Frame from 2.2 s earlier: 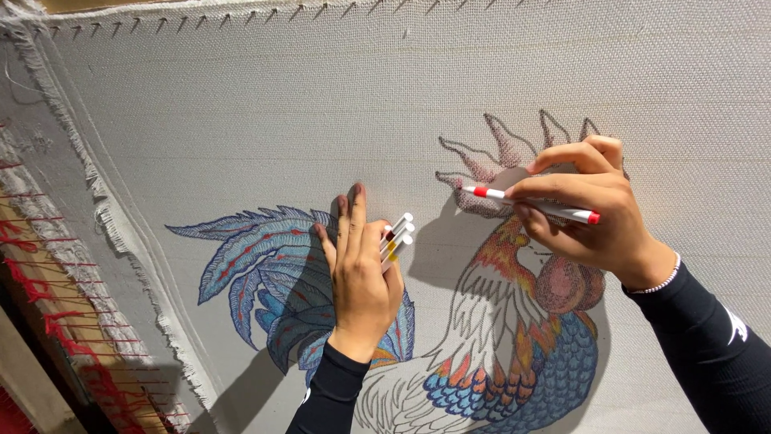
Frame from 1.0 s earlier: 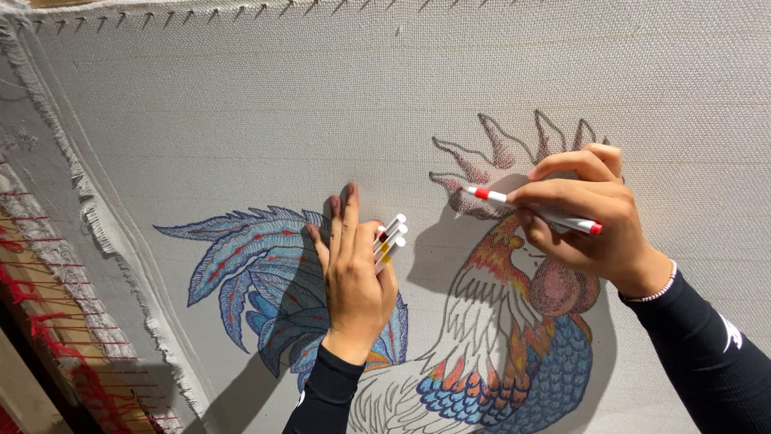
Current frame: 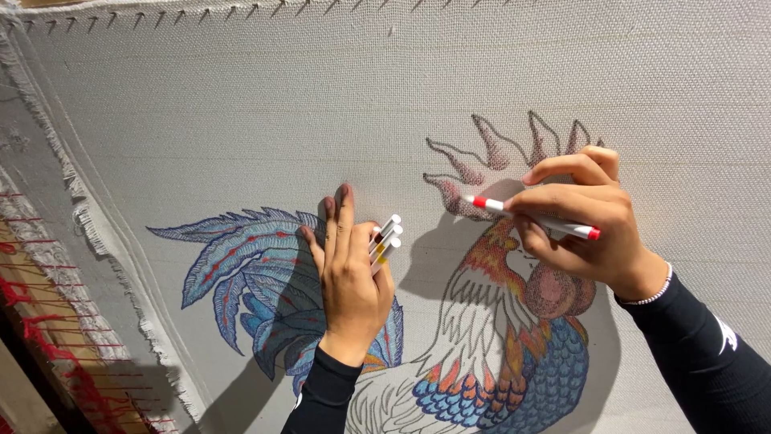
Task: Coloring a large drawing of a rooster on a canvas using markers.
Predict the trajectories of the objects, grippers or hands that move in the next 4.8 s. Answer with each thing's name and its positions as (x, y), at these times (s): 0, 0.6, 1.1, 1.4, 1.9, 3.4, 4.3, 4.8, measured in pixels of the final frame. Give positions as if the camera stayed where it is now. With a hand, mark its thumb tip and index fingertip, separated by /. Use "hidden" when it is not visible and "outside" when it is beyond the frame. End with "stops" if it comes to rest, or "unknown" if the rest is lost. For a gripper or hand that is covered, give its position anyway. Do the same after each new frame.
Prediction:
red and white marker: (530, 216) (539, 217) (533, 215) (537, 219) (539, 224) (552, 223) (557, 222) (561, 226)
right hand: (521, 222)/(514, 206) (526, 224)/(521, 208) (521, 224)/(516, 208) (526, 225)/(521, 210) (528, 227)/(523, 213) (542, 225)/(537, 214) (543, 226)/(541, 214) (549, 234)/(545, 220)

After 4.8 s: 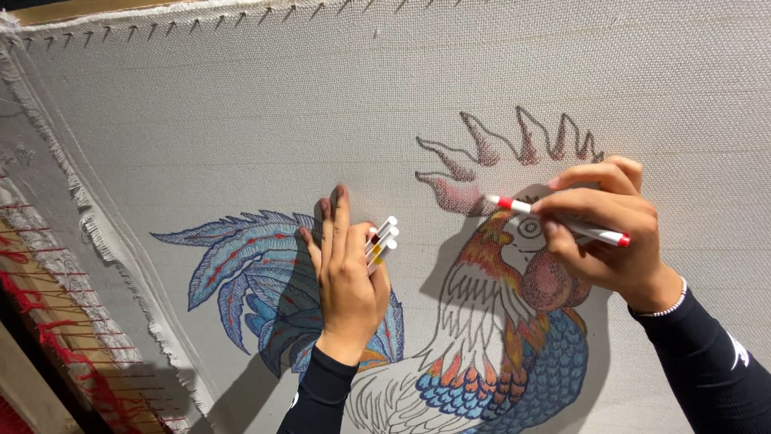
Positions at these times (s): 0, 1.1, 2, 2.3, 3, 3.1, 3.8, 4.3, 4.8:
red and white marker: (558, 219) (562, 220) (565, 227) (564, 224) (571, 226) (570, 226) (577, 225) (579, 225) (585, 222)
bunch of white markers: (381, 240) (380, 240) (379, 241) (377, 241) (377, 241) (377, 242) (377, 242) (376, 243) (448, 259)
left hand: (372, 254)/(374, 233) (373, 253)/(373, 234) (373, 252)/(373, 234) (372, 253)/(372, 235) (373, 253)/(372, 234) (373, 252)/(372, 234) (373, 252)/(372, 233) (370, 253)/(371, 233) (435, 254)/(433, 240)
right hand: (546, 228)/(541, 214) (550, 226)/(545, 212) (553, 232)/(548, 220) (554, 229)/(549, 217) (560, 230)/(555, 218) (560, 229)/(556, 217) (566, 230)/(562, 218) (570, 230)/(565, 217) (574, 226)/(570, 213)

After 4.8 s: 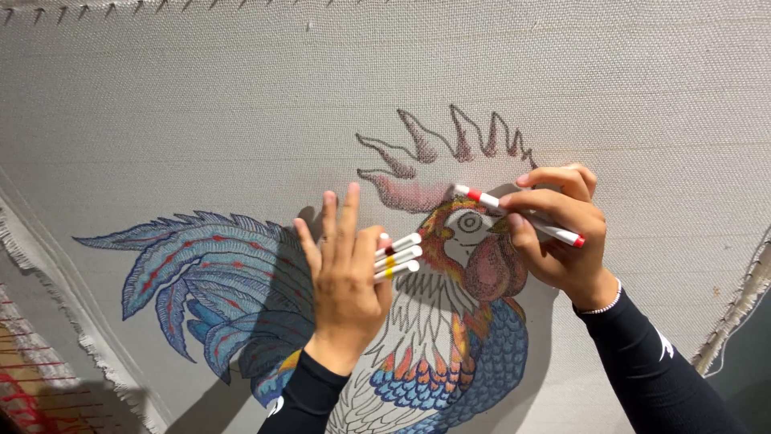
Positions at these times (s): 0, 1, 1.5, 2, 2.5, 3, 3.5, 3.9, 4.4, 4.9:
red and white marker: (520, 215) (526, 212) (528, 211) (531, 214) (535, 214) (539, 216) (534, 215) (541, 215) (545, 213) (548, 210)
bunch of white markers: (396, 257) (412, 243) stops
left hand: (383, 253)/(381, 239) (394, 252)/(394, 232) stops
right hand: (511, 219)/(506, 207) (517, 215)/(510, 205) (522, 215)/(514, 208) (526, 214)/(518, 208) (531, 213)/(521, 205) (535, 212)/(524, 206) (531, 212)/(521, 206) (535, 212)/(524, 207) (539, 212)/(529, 207) (542, 213)/(532, 206)

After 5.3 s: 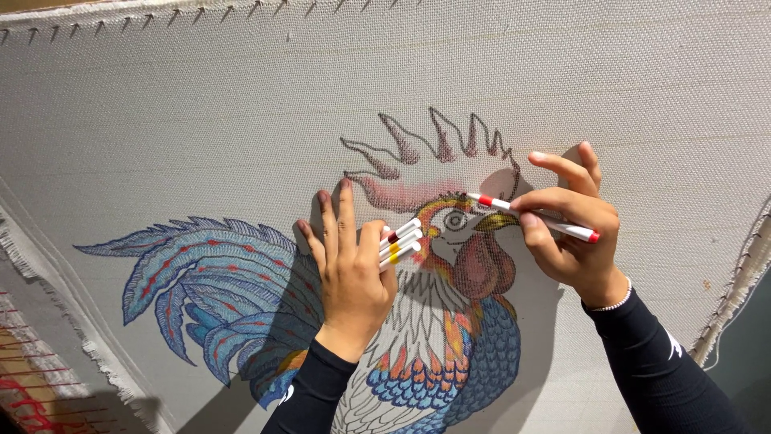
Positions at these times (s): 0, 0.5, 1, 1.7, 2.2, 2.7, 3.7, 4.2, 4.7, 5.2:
red and white marker: (532, 216) (537, 219) (539, 219) (544, 222) (540, 229) (545, 229) (544, 235) (548, 235) (552, 237) (559, 241)
right hand: (529, 210)/(519, 207) (532, 212)/(522, 209) (534, 212)/(523, 206) (542, 216)/(530, 210) (537, 221)/(527, 217) (540, 224)/(529, 219) (545, 228)/(533, 224) (544, 230)/(531, 225) (551, 231)/(539, 227) (556, 236)/(544, 231)

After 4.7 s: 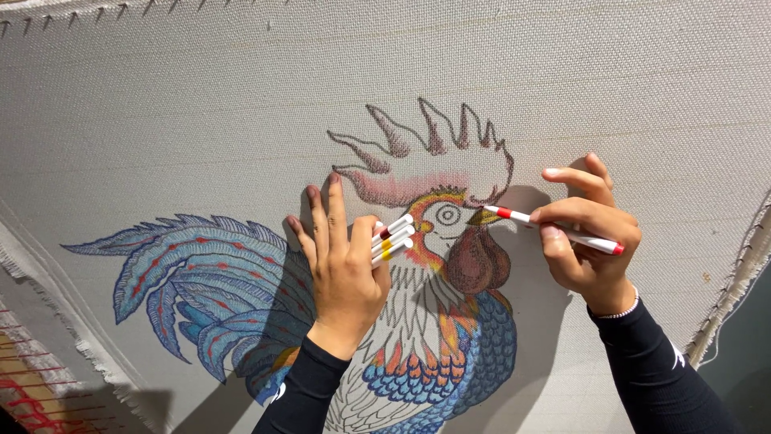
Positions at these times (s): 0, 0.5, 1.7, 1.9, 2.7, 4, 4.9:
red and white marker: (553, 228) (559, 231) (565, 227) (566, 219) (568, 220) (561, 215) (547, 217)
bunch of white markers: (392, 239) (391, 238) (390, 237) (389, 238) (385, 240) (380, 238) (401, 270)
left hand: (378, 248)/(375, 226) (375, 248)/(374, 225) (374, 249)/(374, 224) (373, 250)/(374, 225) (371, 247)/(370, 226) (373, 243)/(373, 222) (396, 260)/(395, 244)
right hand: (552, 222)/(539, 218) (557, 227)/(544, 221) (562, 221)/(553, 212) (563, 217)/(555, 206) (566, 215)/(558, 203) (556, 212)/(554, 198) (527, 217)/(531, 202)

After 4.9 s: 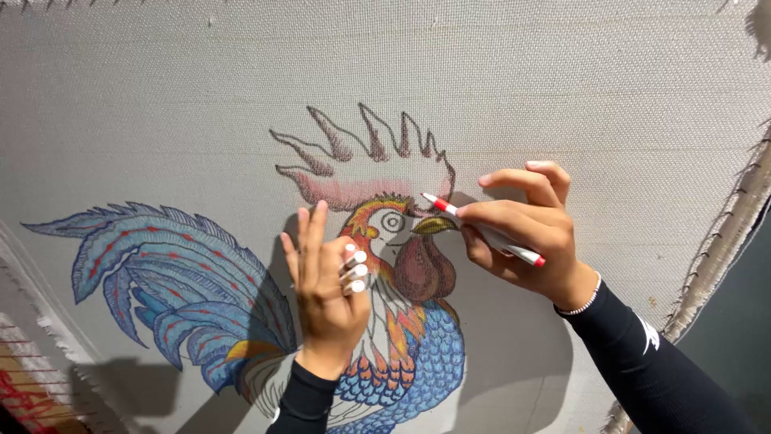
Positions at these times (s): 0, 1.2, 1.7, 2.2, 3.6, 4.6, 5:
red and white marker: (483, 228) (481, 234) (484, 234) (485, 235) (495, 227) (501, 226) (502, 212)
bunch of white markers: (353, 270) (368, 271) stops
left hand: (348, 261)/(350, 246) (367, 263)/(361, 250) (365, 264)/(361, 249) (366, 263)/(360, 250) (362, 268)/(359, 249) stops
right hand: (467, 227)/(468, 214) (461, 232)/(459, 221) (462, 229)/(460, 220) (464, 231)/(464, 220) (474, 226)/(472, 217) (481, 220)/(479, 213) (482, 212)/(481, 205)

